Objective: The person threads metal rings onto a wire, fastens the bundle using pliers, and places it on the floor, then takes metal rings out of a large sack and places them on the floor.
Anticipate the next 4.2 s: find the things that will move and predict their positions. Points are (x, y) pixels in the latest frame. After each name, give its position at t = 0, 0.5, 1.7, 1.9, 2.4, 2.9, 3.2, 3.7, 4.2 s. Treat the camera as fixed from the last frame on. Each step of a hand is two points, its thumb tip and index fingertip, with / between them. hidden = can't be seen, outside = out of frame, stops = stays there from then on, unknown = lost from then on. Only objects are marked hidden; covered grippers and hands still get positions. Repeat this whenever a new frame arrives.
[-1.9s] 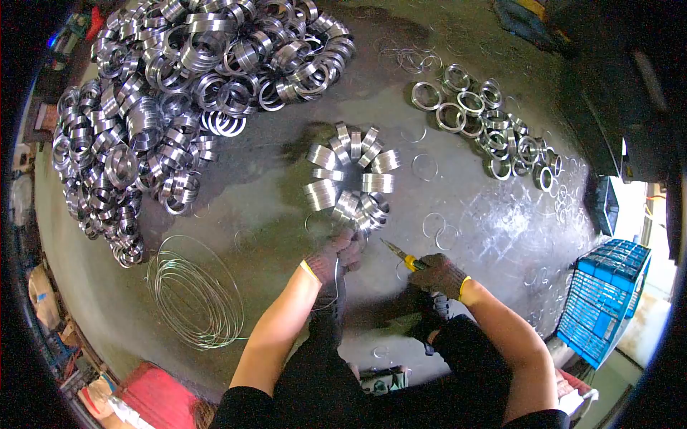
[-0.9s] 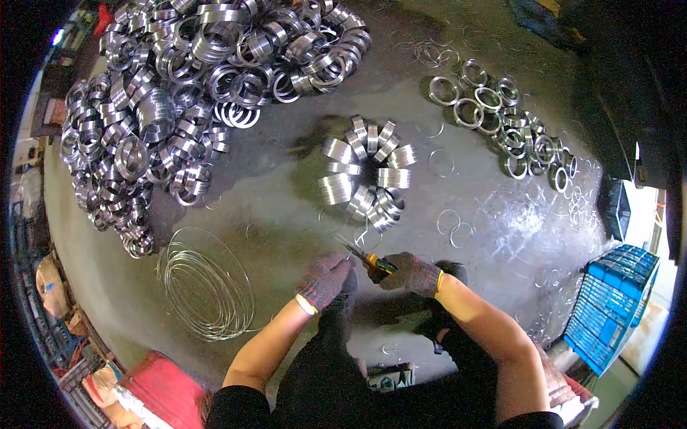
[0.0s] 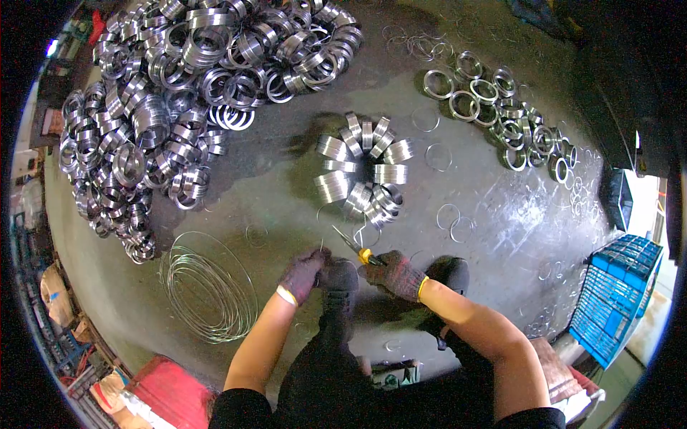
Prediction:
wired circular bundle of metal rings: (363, 172) (363, 172) (363, 172) (363, 170) (362, 166) (356, 181) (375, 322) (56, 114) (87, 108)
yellow-handled pliers: (362, 253) (382, 268) (384, 245) (391, 251) (375, 232) (392, 265) stops
left hand: (327, 259)/(333, 256) (350, 230)/(360, 238) (334, 207)/(328, 216) (342, 210)/(337, 211) (353, 206)/(342, 205) (363, 236)/(364, 213) (372, 317)/(379, 299) (36, 183)/(53, 168) (90, 191)/(101, 188)
right hand: (363, 273)/(369, 274) (387, 294)/(385, 285) (393, 257)/(384, 253) (398, 272)/(397, 271) (368, 241)/(383, 221) (384, 234)/(394, 225) (412, 284)/(414, 285) (54, 145)/(76, 110) (447, 259)/(448, 238)

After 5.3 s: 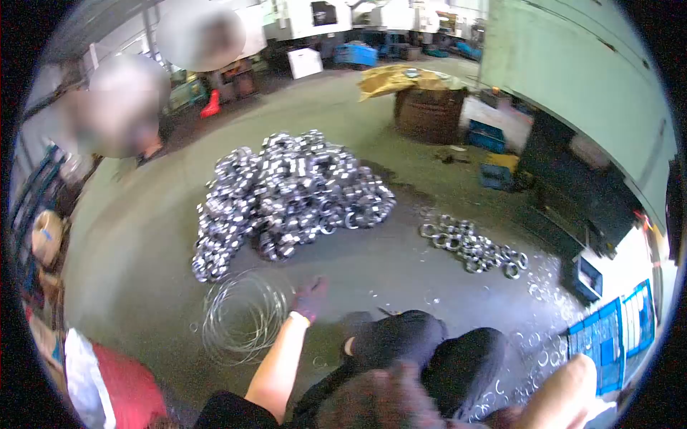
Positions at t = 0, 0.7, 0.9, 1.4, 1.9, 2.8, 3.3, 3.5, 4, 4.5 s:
coil of thin wire: (247, 317) (246, 319) (246, 319) (245, 324) (249, 322) (249, 323) (247, 321) (244, 320) (253, 310) (257, 307)
left hand: (324, 279)/(324, 277) (329, 331)/(318, 310) (334, 330)/(325, 308) (311, 330)/(316, 327) (329, 339)/(329, 331) (348, 326)/(354, 323) (352, 329)/(356, 326) (344, 319)/(347, 316) (375, 266)/(374, 267) (388, 261)/(388, 264)
right hand: (441, 304)/(439, 281) (323, 325)/(321, 316) (340, 326)/(337, 319) (356, 289)/(352, 300) (356, 293)/(352, 294) (381, 286)/(374, 286) (399, 286)/(391, 283) (409, 274)/(401, 274) (508, 264)/(509, 265) (471, 232)/(475, 225)

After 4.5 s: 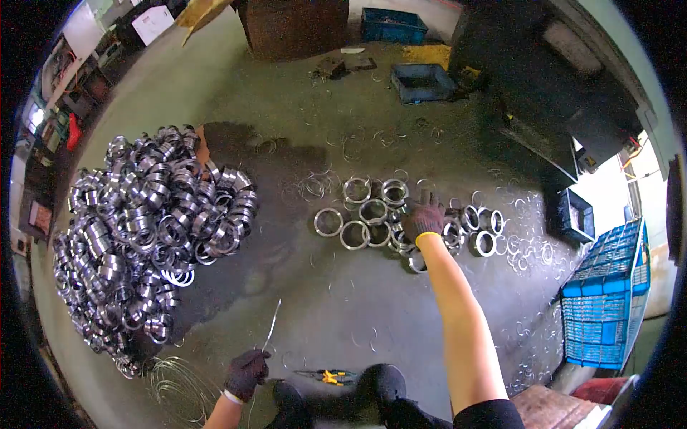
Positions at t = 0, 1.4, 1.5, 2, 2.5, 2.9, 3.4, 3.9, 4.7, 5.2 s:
coil of thin wire: (185, 390) (182, 363) (184, 362) (177, 366) (174, 373) (169, 380) (175, 383) (164, 373) (178, 366) (176, 368)
string of metal rings: hidden (359, 203) (360, 197) (377, 208) (353, 237) (316, 283) (298, 343) (263, 341) (253, 341) (253, 341)
handful of steel rings: hidden hidden hidden hidden hidden hidden hidden hidden (401, 232) (370, 241)
left hand: (261, 361)/(266, 358) (265, 348)/(269, 344) (265, 347)/(269, 344) (267, 350)/(272, 347) (268, 351)/(273, 347) (273, 352)/(278, 342) (292, 367)/(297, 361) (253, 341)/(255, 331) (272, 335)/(277, 330) (278, 338)/(282, 330)
right hand: (405, 215)/(408, 197) (354, 192)/(357, 185) (350, 199)/(358, 185) (375, 214)/(378, 208) (350, 245)/(349, 238) (311, 299)/(314, 290) (291, 331)/(298, 327) (254, 338)/(247, 334) (398, 245)/(402, 235) (365, 248)/(366, 240)

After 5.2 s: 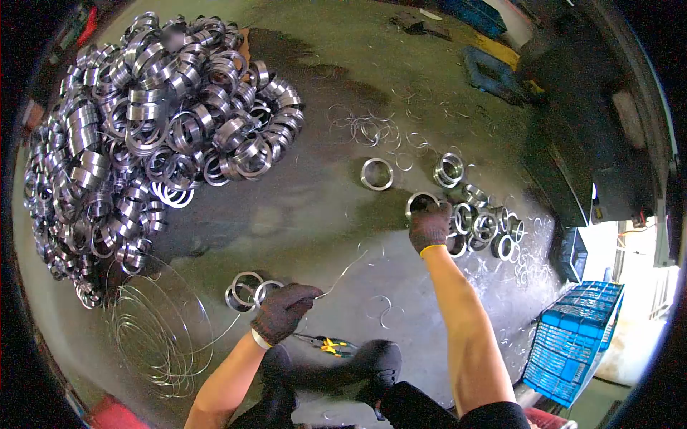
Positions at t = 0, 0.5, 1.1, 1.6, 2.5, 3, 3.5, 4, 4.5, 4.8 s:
coil of thin wire: (161, 330) (153, 336) (154, 336) (160, 329) (179, 305) (161, 333) (148, 352) (157, 356) (176, 341) (179, 335)
handful of steel rings: (423, 209) (344, 293) (306, 302) hidden hidden hidden hidden hidden hidden hidden
handful of steel rings: (377, 174) (377, 174) (377, 174) (377, 174) (450, 173) (402, 247) (330, 318) (333, 307) hidden hidden
handful of steel rings: hidden hidden hidden hidden hidden hidden hidden (456, 242) (449, 217) (448, 215)
left hand: (307, 302)/(316, 294) (308, 310)/(317, 304) (296, 311)/(298, 296) (306, 306)/(314, 299) (323, 297)/(332, 292) (330, 313)/(341, 304) (315, 329)/(322, 313) (327, 324)/(337, 316) (346, 322)/(354, 313) (356, 320)/(364, 312)
right hand: (416, 215)/(418, 207) (345, 327)/(345, 288) (330, 303)/(327, 299) (372, 199)/(374, 193) (441, 190)/(448, 164) (406, 269)/(411, 238) (352, 331)/(349, 321) (369, 307)/(356, 303) (443, 228)/(445, 213) (441, 226)/(444, 216)

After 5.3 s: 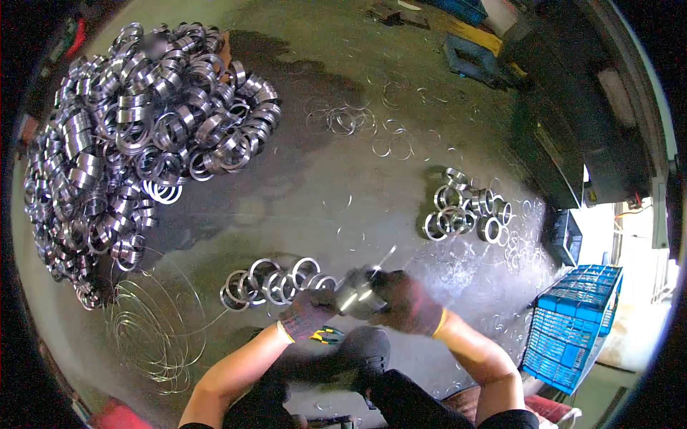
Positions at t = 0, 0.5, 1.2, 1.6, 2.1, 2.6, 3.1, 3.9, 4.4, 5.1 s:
coil of thin wire: (156, 327) (153, 330) (158, 333) (171, 329) (180, 317) (170, 317) (157, 331) (168, 336) (202, 316) (185, 325)
handful of steel rings: (362, 292) (349, 306) hidden hidden hidden hidden hidden hidden hidden hidden
handful of steel rings: (438, 225) (438, 225) (438, 225) (439, 226) (454, 200) (441, 222) (369, 297) hidden hidden hidden
handful of steel rings: hidden hidden hidden hidden hidden hidden hidden (494, 209) (481, 203) (483, 234)
left hand: (337, 310)/(345, 298) (335, 327)/(342, 299) (354, 317)/(364, 303) (364, 303)/(374, 297) (365, 302)/(374, 294) (359, 310)/(369, 299) (365, 317)/(378, 297) (386, 305)/(395, 300) (396, 293)/(403, 288) (402, 299)/(414, 293)
right hand: (368, 316)/(366, 284) (374, 284)/(364, 291) (364, 298)/(364, 292) (430, 239)/(443, 221) (446, 214)/(451, 203) (443, 223)/(440, 216) (373, 321)/(384, 305) (431, 261)/(420, 265) (467, 200)/(489, 193) (479, 248)/(498, 214)

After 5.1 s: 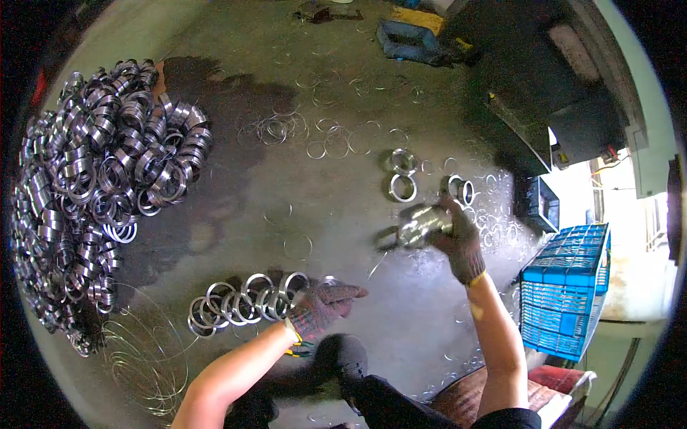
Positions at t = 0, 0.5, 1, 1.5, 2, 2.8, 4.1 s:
coil of thin wire: (144, 355) (138, 364) (140, 365) (150, 350) (160, 339) (140, 368) (126, 372)
string of metal rings: (260, 301) (260, 301) (260, 301) (260, 301) (260, 301) (260, 301) (285, 301)
handful of steel rings: (425, 224) (332, 308) (342, 295) (345, 278) hidden hidden hidden
handful of steel rings: hidden (403, 256) (403, 256) (408, 248) (404, 192) (349, 295) hidden
left hand: (349, 306)/(361, 298) (341, 316)/(347, 302) (324, 302)/(327, 289) (345, 286)/(352, 280) (350, 287)/(357, 278) (347, 305)/(356, 287) (210, 322)/(209, 319)
right hand: (426, 239)/(441, 199) (375, 299)/(374, 286) (366, 310)/(371, 310) (399, 262)/(406, 248) (397, 203)/(401, 198) (367, 304)/(372, 291) (371, 296)/(365, 287)

